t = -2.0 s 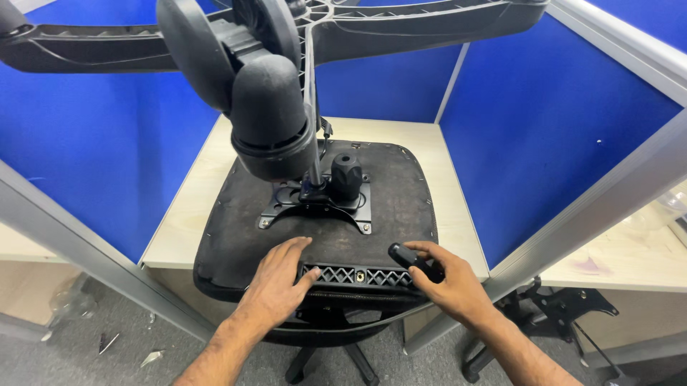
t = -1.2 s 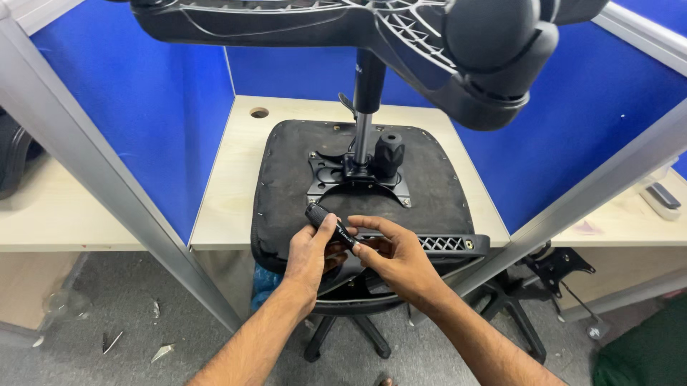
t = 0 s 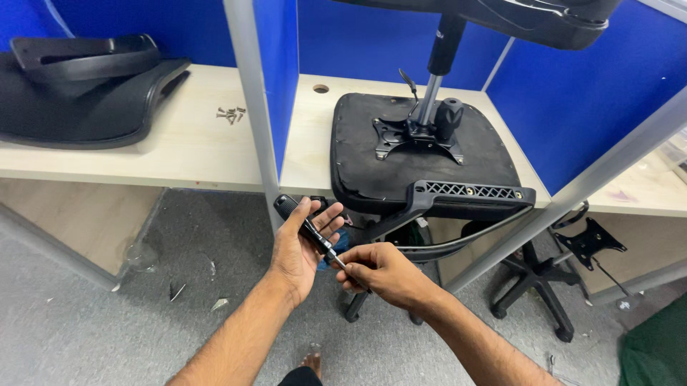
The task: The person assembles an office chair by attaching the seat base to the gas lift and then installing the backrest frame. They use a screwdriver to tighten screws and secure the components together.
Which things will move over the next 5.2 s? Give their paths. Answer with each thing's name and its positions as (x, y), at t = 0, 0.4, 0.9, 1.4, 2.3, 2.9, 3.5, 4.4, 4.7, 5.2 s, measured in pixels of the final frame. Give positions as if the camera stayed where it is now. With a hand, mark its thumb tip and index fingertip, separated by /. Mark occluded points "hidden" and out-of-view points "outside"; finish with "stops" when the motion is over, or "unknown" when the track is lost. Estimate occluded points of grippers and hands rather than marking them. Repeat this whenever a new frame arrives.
black-handled screwdriver: (317, 238) (260, 228) (174, 176) (135, 160) (193, 101) (242, 116) (249, 120) (237, 115) (232, 111) (238, 114)
left hand: (306, 200)/(318, 204) (247, 198)/(259, 199) (169, 144)/(180, 153) (153, 133)/(147, 146) (190, 82)/(212, 102) (209, 110)/(212, 112) (211, 108)/(211, 104) (208, 108)/(213, 106) (210, 106)/(212, 106) (216, 107)/(220, 108)
right hand: (347, 268)/(335, 271) (285, 263)/(289, 249) (190, 209)/(196, 213) (190, 161)/(193, 165) (176, 99)/(193, 95) (230, 111)/(231, 122) (238, 116)/(241, 127) (224, 112)/(231, 121) (217, 112)/(227, 117) (225, 110)/(231, 120)

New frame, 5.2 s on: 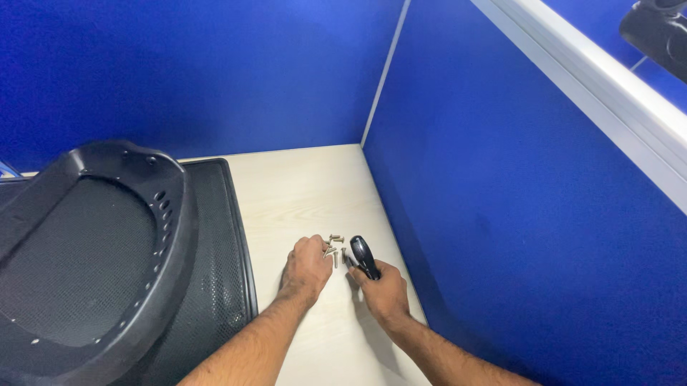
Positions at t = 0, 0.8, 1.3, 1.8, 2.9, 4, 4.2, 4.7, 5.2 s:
black-handled screwdriver: (370, 269) (378, 287) (382, 326) (397, 372) outside outside outside stops
small bunch of metal screws: (327, 251) (326, 271) (345, 299) (356, 356) outside (633, 285) (627, 272) (629, 274) (646, 273)
left hand: (324, 256)/(323, 250) (320, 279)/(318, 278) (347, 316)/(348, 312) (362, 381)/(362, 375) outside (647, 287)/(638, 285) (637, 274)/(629, 269) (639, 283)/(627, 265) (686, 307)/(669, 300)
right hand: (352, 270)/(358, 278) (357, 286)/(362, 294) (361, 333)/(363, 337) (376, 385)/(371, 376) outside outside outside outside outside

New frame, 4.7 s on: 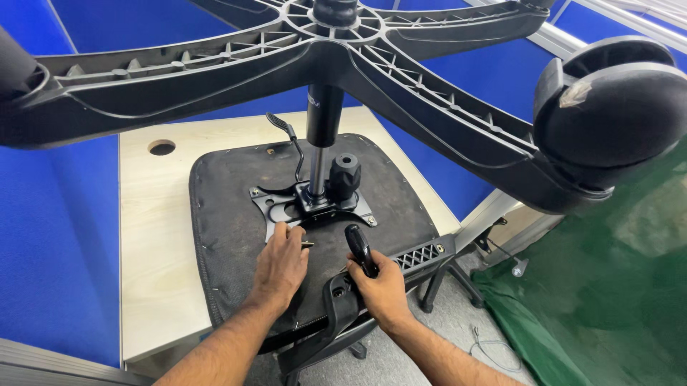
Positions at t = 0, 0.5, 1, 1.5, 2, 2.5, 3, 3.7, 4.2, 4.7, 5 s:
black-handled screwdriver: (367, 264) (369, 268) (368, 273) (363, 277) (360, 278) (373, 270) (366, 265) (366, 258) (366, 228) (386, 231) (380, 237)
small bunch of metal screws: (306, 243) (320, 240) stops
single metal screw: hidden hidden (330, 273) (331, 283) (332, 286) (341, 285) (344, 283) stops
left hand: (306, 250)/(298, 234) (331, 266)/(326, 262) (337, 276)/(332, 270) (332, 278)/(331, 271) (329, 281)/(329, 270) (338, 275)/(334, 269) (342, 278)/(335, 274) (351, 287)/(347, 281) stops
right hand: (348, 263)/(348, 261) (356, 276)/(357, 271) (359, 285)/(357, 273) (354, 289)/(356, 282) (352, 292)/(355, 280) (359, 278)/(363, 272) (361, 277)/(363, 256) (356, 268)/(359, 263) (359, 240)/(365, 217) (375, 241)/(393, 189) (370, 246)/(384, 197)

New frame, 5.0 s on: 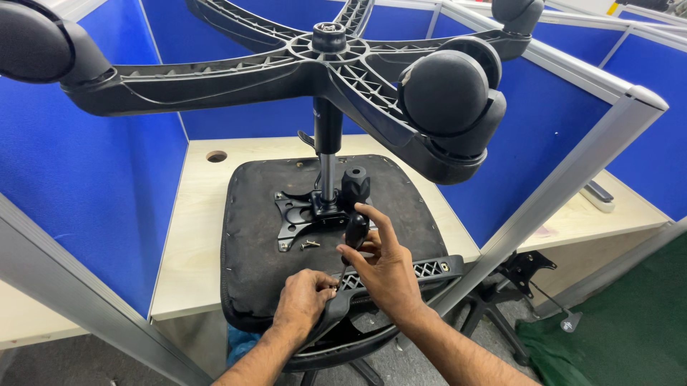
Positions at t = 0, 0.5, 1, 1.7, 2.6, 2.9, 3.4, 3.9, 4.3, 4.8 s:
black-handled screwdriver: (352, 242) (353, 241) (352, 237) (353, 241) (343, 243) (339, 243) (348, 245) (357, 248) (352, 244) (332, 248)
right hand: (343, 250)/(359, 205) (342, 250)/(361, 204) (348, 245)/(354, 208) (355, 240)/(359, 207) (328, 236)/(345, 212) (333, 240)/(339, 218) (341, 234)/(354, 212) (351, 239)/(364, 216) (352, 242)/(357, 214) (336, 247)/(339, 221)

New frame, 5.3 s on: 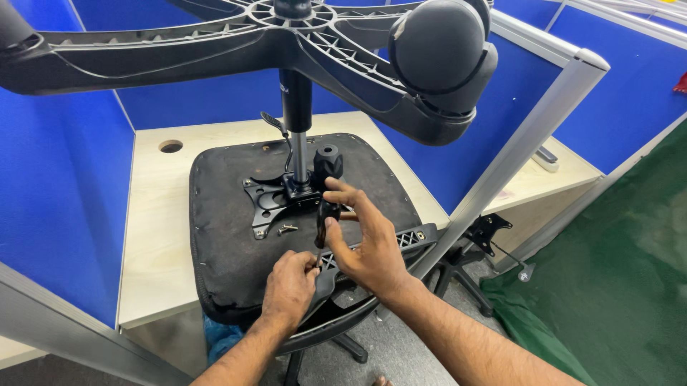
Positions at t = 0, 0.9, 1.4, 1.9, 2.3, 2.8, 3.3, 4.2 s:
black-handled screwdriver: (324, 227) (338, 218) (335, 222) (333, 224) (325, 223) (324, 222) (327, 227) (332, 227)
left hand: (318, 269)/(317, 265) (323, 269)/(321, 265) (322, 268)/(321, 266) (322, 266)/(322, 265) (322, 266)/(321, 265) (322, 266)/(320, 267) (320, 267)/(322, 264) (328, 265)/(323, 253)

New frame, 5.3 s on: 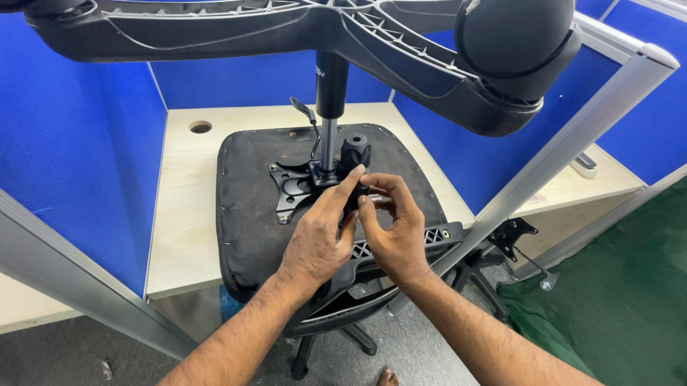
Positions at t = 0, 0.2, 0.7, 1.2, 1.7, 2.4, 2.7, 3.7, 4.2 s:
left hand: (359, 218)/(362, 166) (361, 222)/(363, 172) (364, 221)/(358, 175) (358, 217)/(358, 168) (353, 212)/(361, 163) (361, 218)/(361, 173) (352, 213)/(360, 166) (347, 209)/(350, 170) (351, 210)/(347, 165)

